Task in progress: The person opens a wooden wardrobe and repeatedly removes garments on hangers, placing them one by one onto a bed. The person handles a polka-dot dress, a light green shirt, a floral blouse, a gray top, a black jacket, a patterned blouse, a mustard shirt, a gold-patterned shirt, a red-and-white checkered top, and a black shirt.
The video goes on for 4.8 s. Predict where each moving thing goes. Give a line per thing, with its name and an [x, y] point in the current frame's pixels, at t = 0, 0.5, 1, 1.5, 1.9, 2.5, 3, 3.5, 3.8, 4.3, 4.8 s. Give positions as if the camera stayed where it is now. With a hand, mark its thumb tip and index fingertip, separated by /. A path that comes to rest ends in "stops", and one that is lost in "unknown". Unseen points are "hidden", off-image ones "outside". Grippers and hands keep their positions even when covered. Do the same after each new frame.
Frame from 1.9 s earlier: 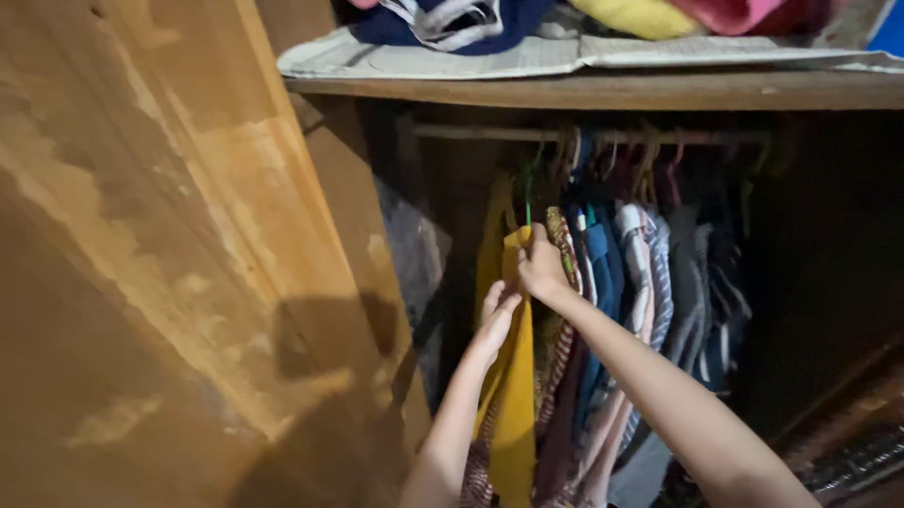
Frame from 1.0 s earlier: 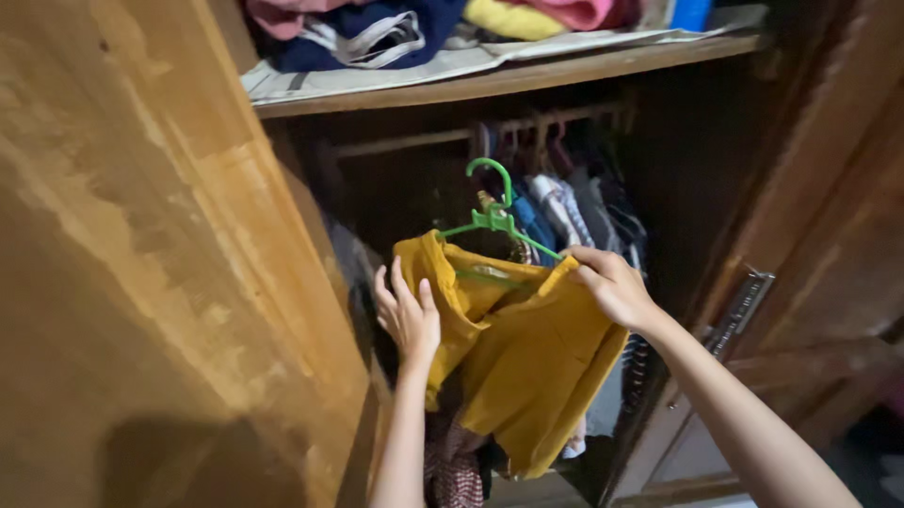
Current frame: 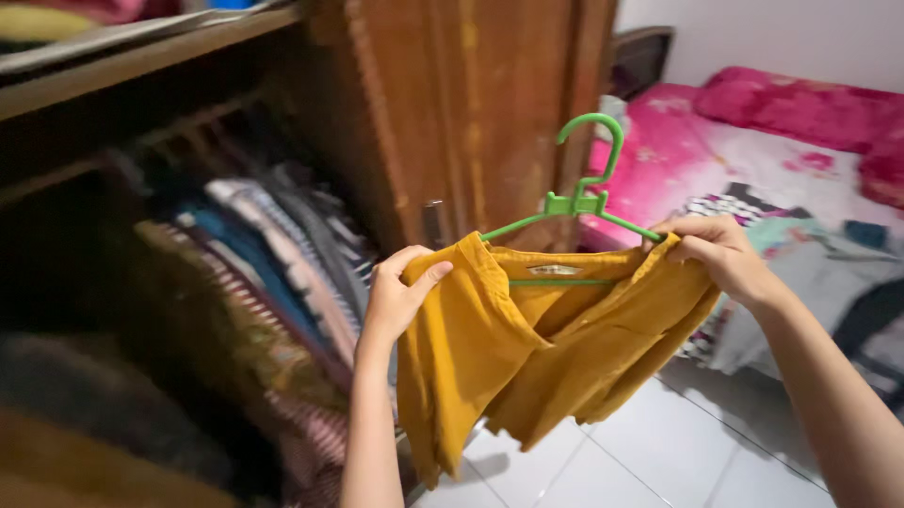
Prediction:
mustard shirt on green hanger: [534, 346] [832, 442] outside outside outside outside outside outside outside outside outside
left hand: [450, 265]/[439, 263] [692, 308]/[679, 304] [893, 340]/[881, 340] outside outside outside outside outside outside outside outside
right hand: [679, 250]/[652, 244] outside outside outside outside outside outside outside outside outside outside

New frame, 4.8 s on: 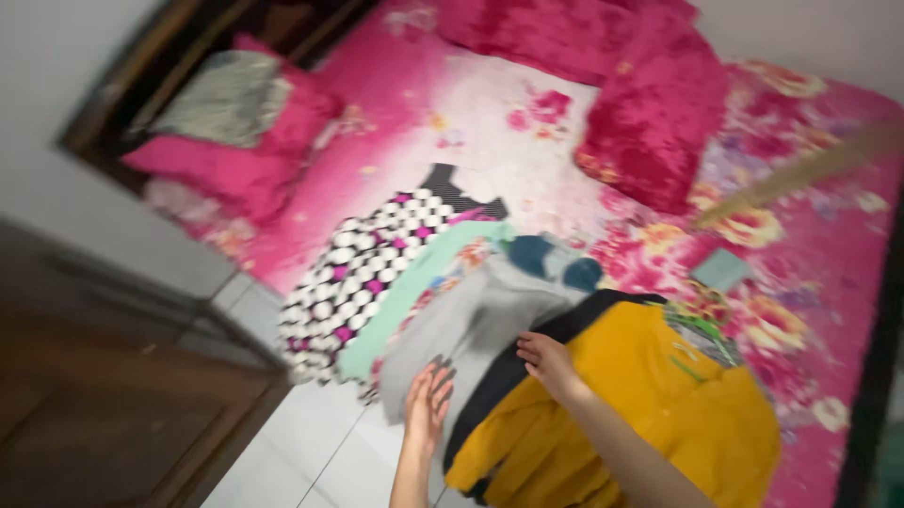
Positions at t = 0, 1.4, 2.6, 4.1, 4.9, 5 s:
left hand: [427, 376]/[434, 366] outside outside outside outside outside
right hand: [535, 343]/[524, 336] outside outside outside outside outside

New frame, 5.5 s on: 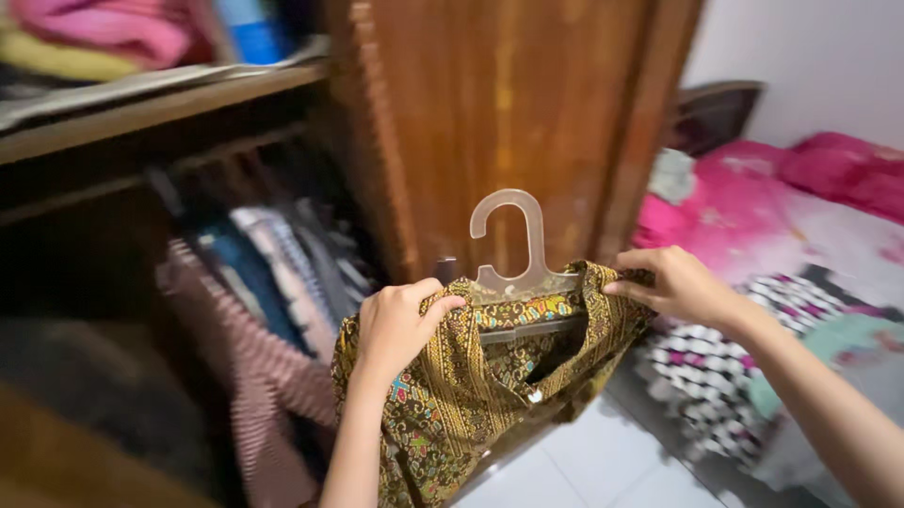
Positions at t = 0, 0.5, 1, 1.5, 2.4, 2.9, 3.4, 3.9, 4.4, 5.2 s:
gold-patterned shirt on clear hanger: [473, 388] [787, 396] outside outside outside outside outside outside outside outside
left hand: [462, 300]/[442, 298] [749, 339]/[709, 324] outside outside outside outside outside outside outside [880, 426]/[841, 413]
right hand: [603, 290]/[608, 274] outside outside outside outside outside outside outside outside [871, 370]/[842, 366]

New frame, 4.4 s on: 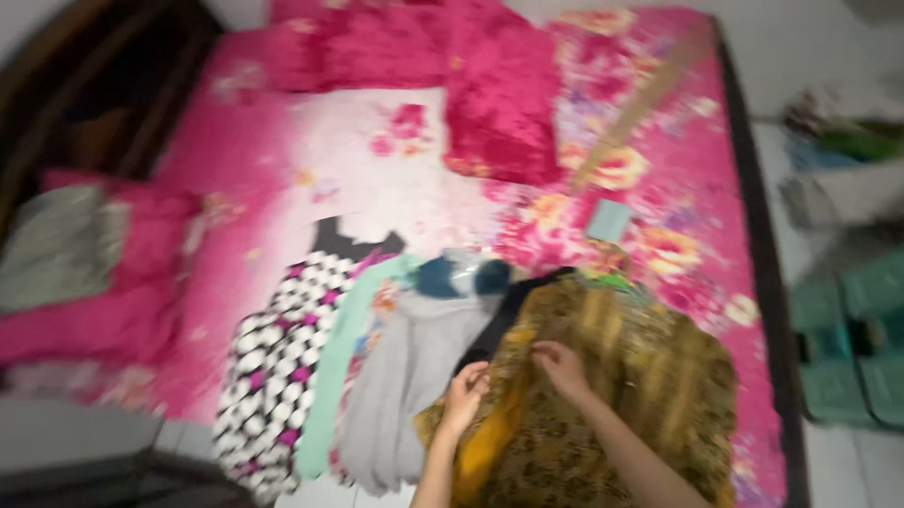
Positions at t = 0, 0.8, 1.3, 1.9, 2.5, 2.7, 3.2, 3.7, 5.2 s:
left hand: [488, 373]/[488, 361] outside outside outside outside outside outside outside unknown
right hand: [538, 354]/[532, 344] outside outside outside outside outside outside outside unknown

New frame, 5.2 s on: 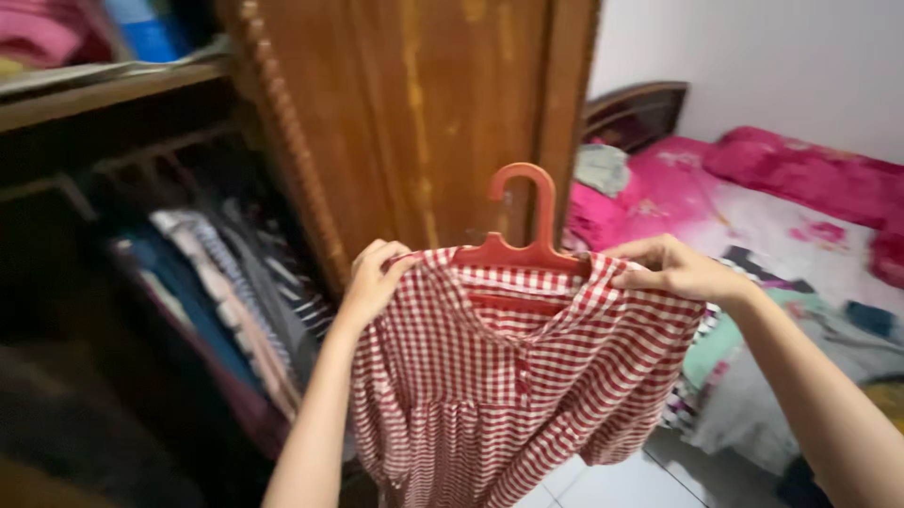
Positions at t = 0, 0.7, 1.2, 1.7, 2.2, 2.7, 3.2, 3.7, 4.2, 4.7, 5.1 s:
red-and-white checkered top on red hanger: [508, 388] [741, 399] [798, 303] [791, 214] [743, 236] [725, 286] [713, 304] [711, 292] [738, 278] stops
left hand: [416, 259]/[410, 258] [672, 215]/[664, 215] [733, 144]/[721, 142] [729, 113]/[719, 113] [693, 174]/[684, 170] [682, 244]/[680, 242] [672, 277]/[668, 274] [673, 273]/[666, 264] [638, 264]/[629, 263] [574, 301]/[565, 297] [489, 348]/[478, 343]
right hand: [616, 280]/[592, 265] outside outside outside [834, 211]/[838, 213] [783, 278]/[786, 274] [771, 296]/[766, 290] [748, 295]/[751, 285] [682, 278]/[682, 267] [604, 286]/[595, 284] [514, 306]/[500, 305]

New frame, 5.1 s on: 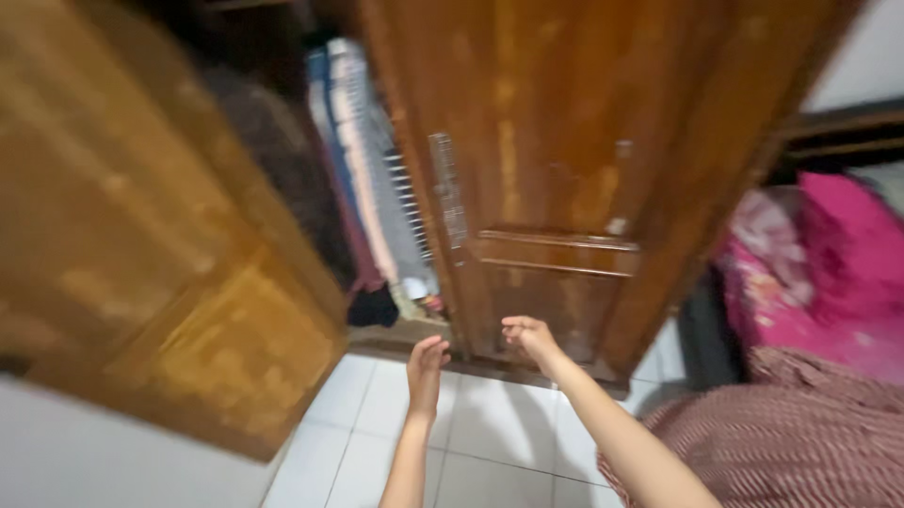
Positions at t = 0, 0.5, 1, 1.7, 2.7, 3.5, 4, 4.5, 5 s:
black shirt on purple hanger: [370, 303] [370, 303] [370, 303] [329, 173] [315, 177] [305, 226] [348, 264] [429, 346] [639, 424]
left hand: [435, 347]/[438, 338] [311, 283]/[318, 274] [314, 193]/[317, 186] [345, 124]/[342, 113] [328, 148]/[334, 141] [294, 146]/[288, 123] [304, 165]/[305, 158] [375, 202]/[366, 181] [582, 272]/[592, 274]
right hand: [510, 331]/[503, 321] [383, 274]/[377, 268] [355, 173]/[349, 165] [347, 102]/[359, 88] [335, 87]/[345, 81] [329, 179]/[335, 170] [393, 256]/[387, 240] [478, 393]/[489, 381] outside

